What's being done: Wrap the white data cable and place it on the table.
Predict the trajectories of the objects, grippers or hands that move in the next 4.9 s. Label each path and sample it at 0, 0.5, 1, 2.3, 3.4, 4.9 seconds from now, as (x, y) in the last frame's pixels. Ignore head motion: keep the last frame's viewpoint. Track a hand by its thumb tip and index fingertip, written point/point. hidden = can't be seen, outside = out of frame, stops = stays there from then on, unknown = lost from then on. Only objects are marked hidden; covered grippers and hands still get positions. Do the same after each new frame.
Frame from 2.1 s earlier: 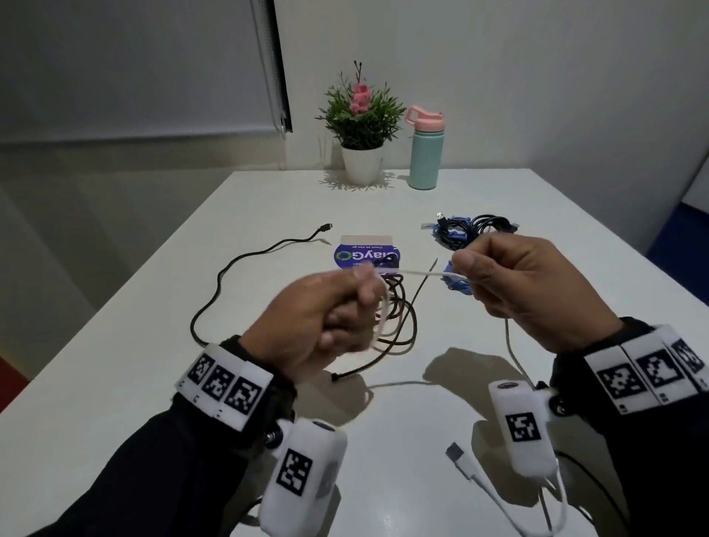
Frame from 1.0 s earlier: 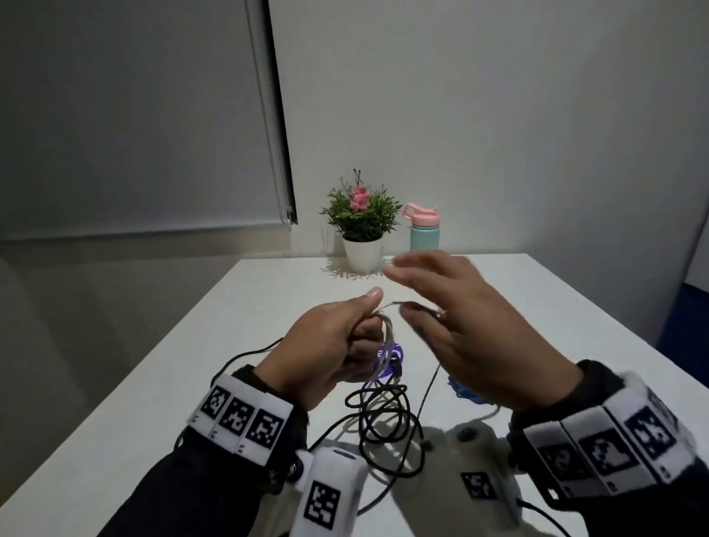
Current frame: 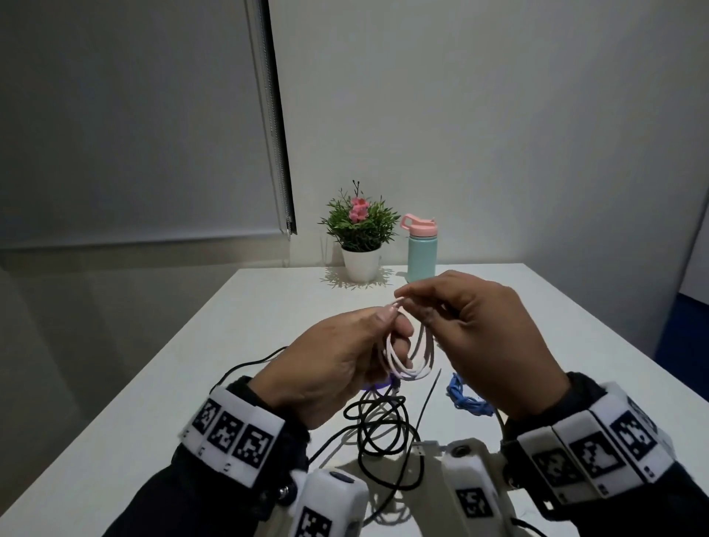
white data cable: (407, 345) (400, 363) (401, 342) (393, 311) (395, 320) (424, 341)
left hand: (392, 307)/(408, 334) (388, 325)/(372, 356) (379, 325)/(361, 344) (382, 303)/(398, 322) (363, 277)/(364, 307) (396, 310)/(419, 290)
right hand: (408, 304)/(397, 294) (427, 297)/(416, 294) (409, 309)/(406, 336) (386, 341)/(380, 339) (425, 305)/(420, 329) (426, 300)/(420, 317)

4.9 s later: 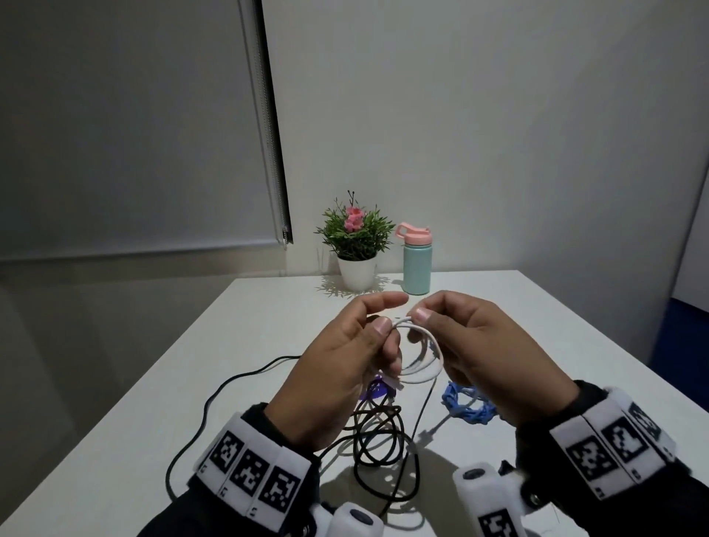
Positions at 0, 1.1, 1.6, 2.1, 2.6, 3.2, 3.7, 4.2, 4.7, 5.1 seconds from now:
white data cable: (417, 351) (410, 354) (410, 351) (377, 337) (391, 340) (396, 350) (400, 348) (407, 353) (389, 328) (380, 331)
left hand: (388, 321)/(410, 300) (396, 337)/(401, 357) (408, 347)/(405, 352) (369, 319)/(374, 337) (376, 304)/(382, 337) (393, 323)/(391, 352) (400, 349)/(395, 354) (403, 335)/(408, 349) (382, 311)/(369, 337) (367, 305)/(381, 325)
right hand: (418, 310)/(412, 326) (407, 345)/(418, 359) (406, 344)/(415, 364) (407, 324)/(406, 294) (373, 360)/(378, 362) (406, 325)/(418, 347) (413, 323)/(417, 348) (399, 347)/(391, 369) (389, 349)/(382, 352) (392, 349)/(389, 336)

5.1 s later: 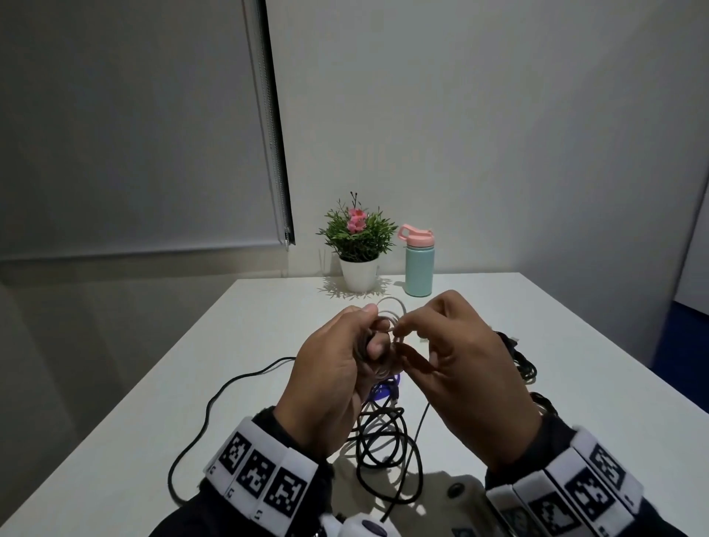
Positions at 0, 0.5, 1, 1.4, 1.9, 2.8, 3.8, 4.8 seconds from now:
white data cable: (385, 332) (381, 337) (398, 339) (399, 352) (387, 343) (421, 379) (392, 340) (404, 367)
left hand: (372, 306)/(386, 326) (369, 307)/(375, 335) (391, 328)/(390, 350) (388, 352)/(390, 353) (375, 305)/(390, 319) (414, 331)/(398, 374) (383, 335)/(384, 347) (394, 327)/(390, 340)
right hand: (397, 350)/(395, 337) (393, 349)/(377, 325) (414, 322)/(432, 359) (411, 325)/(403, 317) (381, 356)/(403, 376) (427, 338)/(413, 336) (396, 355)/(391, 356) (411, 323)/(416, 355)

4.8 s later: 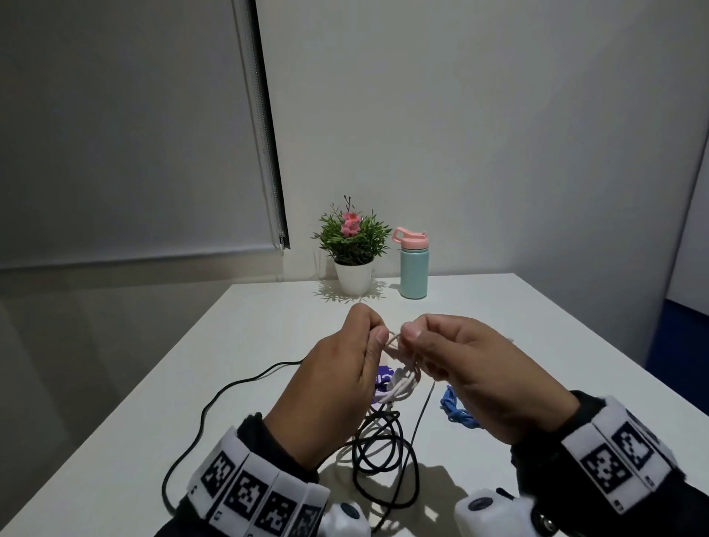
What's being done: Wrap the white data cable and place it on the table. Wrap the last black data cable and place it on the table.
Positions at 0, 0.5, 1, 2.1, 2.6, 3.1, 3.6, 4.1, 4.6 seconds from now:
white data cable: (398, 371) (410, 373) (409, 352) (402, 348) (380, 351) (393, 365) (489, 403) (490, 416) (491, 431)
black data cable: (379, 445) (379, 445) (379, 445) (379, 445) (379, 445) (379, 445) (379, 445) (367, 457) (493, 339)
black zip tie: (408, 452) (408, 452) (408, 452) (408, 452) (408, 452) (408, 452) (408, 452) (408, 452) outside
left hand: (387, 331)/(383, 344) (398, 338)/(389, 346) (395, 332)/(407, 296) (388, 343)/(397, 313) (378, 324)/(376, 329) (372, 332)/(388, 328) (316, 415)/(324, 415) (333, 458)/(341, 458) (253, 402)/(270, 405)
right hand: (404, 327)/(409, 359) (411, 318)/(415, 357) (419, 319)/(413, 332) (395, 351)/(393, 352) (403, 348)/(372, 345) (394, 348)/(399, 366) (483, 376)/(505, 392) (384, 468)/(360, 418) (499, 310)/(488, 321)

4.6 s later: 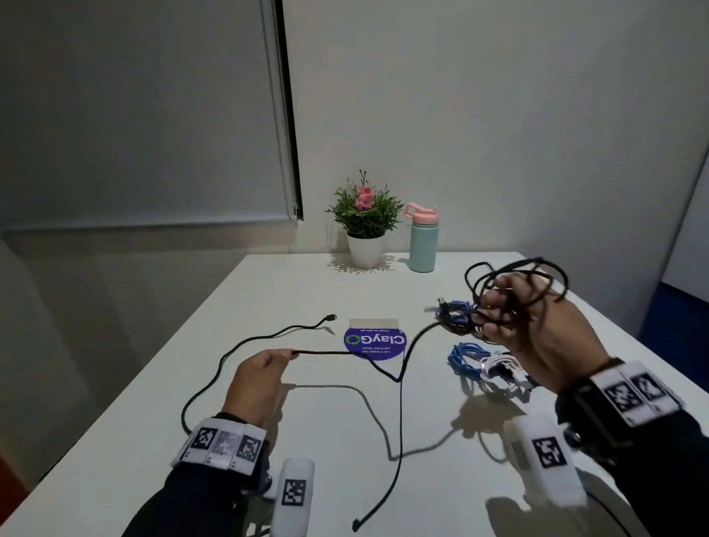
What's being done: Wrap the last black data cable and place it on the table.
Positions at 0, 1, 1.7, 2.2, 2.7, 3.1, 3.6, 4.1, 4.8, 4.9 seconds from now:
black data cable: (504, 297) (428, 337) (323, 331) (379, 309) (446, 318) (423, 322) (387, 311) (406, 301) (377, 299) (374, 286)
black zip tie: (401, 454) (449, 474) (450, 450) (425, 418) stops
left hand: (281, 352)/(296, 355) (332, 335)/(351, 328) (323, 302)/(317, 317) (404, 346)/(383, 318) (382, 368)/(380, 394) (388, 285)/(380, 305) (378, 216)/(419, 215) (414, 255)/(421, 333) (391, 246)/(430, 250) (373, 239)/(398, 229)
right hand: (510, 273)/(500, 282) (523, 336)/(516, 328) (494, 325)/(492, 330) (402, 271)/(394, 286) (497, 218)/(482, 236) (429, 271)/(440, 247) (384, 303)/(393, 334) (424, 262)/(431, 287) (395, 296)/(400, 315) (385, 324)/(390, 339)

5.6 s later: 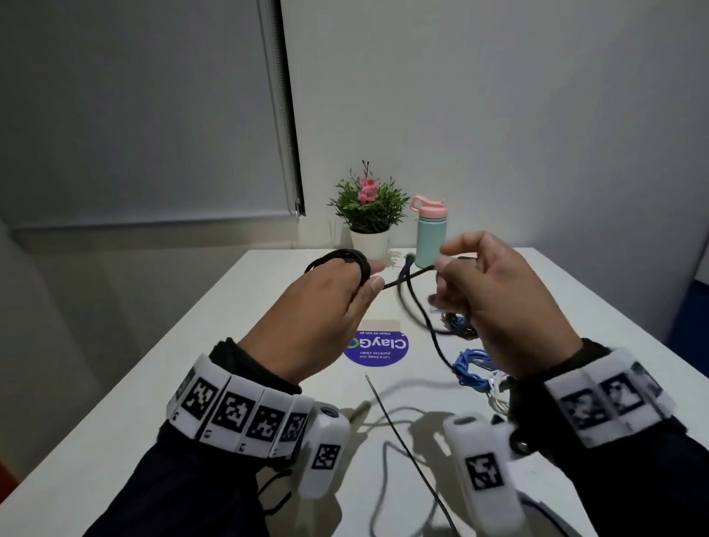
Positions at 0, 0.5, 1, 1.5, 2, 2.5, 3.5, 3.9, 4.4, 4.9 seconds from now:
black data cable: (360, 270) (414, 274) (406, 233) (368, 281) (385, 307) (336, 261) (351, 257) (266, 282) (291, 221) (345, 254)
left hand: (377, 277)/(384, 271) (358, 296)/(324, 335) (319, 256)/(341, 285) (343, 227)/(340, 255) (367, 235)/(364, 283) (340, 233)/(341, 192) (299, 280)/(285, 325) (248, 215)/(210, 302) (317, 210)/(320, 233) (340, 179)/(375, 207)
right hand: (438, 260)/(440, 253) (437, 251)/(418, 258) (519, 214)/(495, 248) (441, 282)/(431, 240) (404, 280)/(403, 320) (368, 340)/(356, 317) (425, 265)/(437, 269) (414, 283)/(421, 298) (384, 208)/(397, 265) (393, 248)/(411, 268)

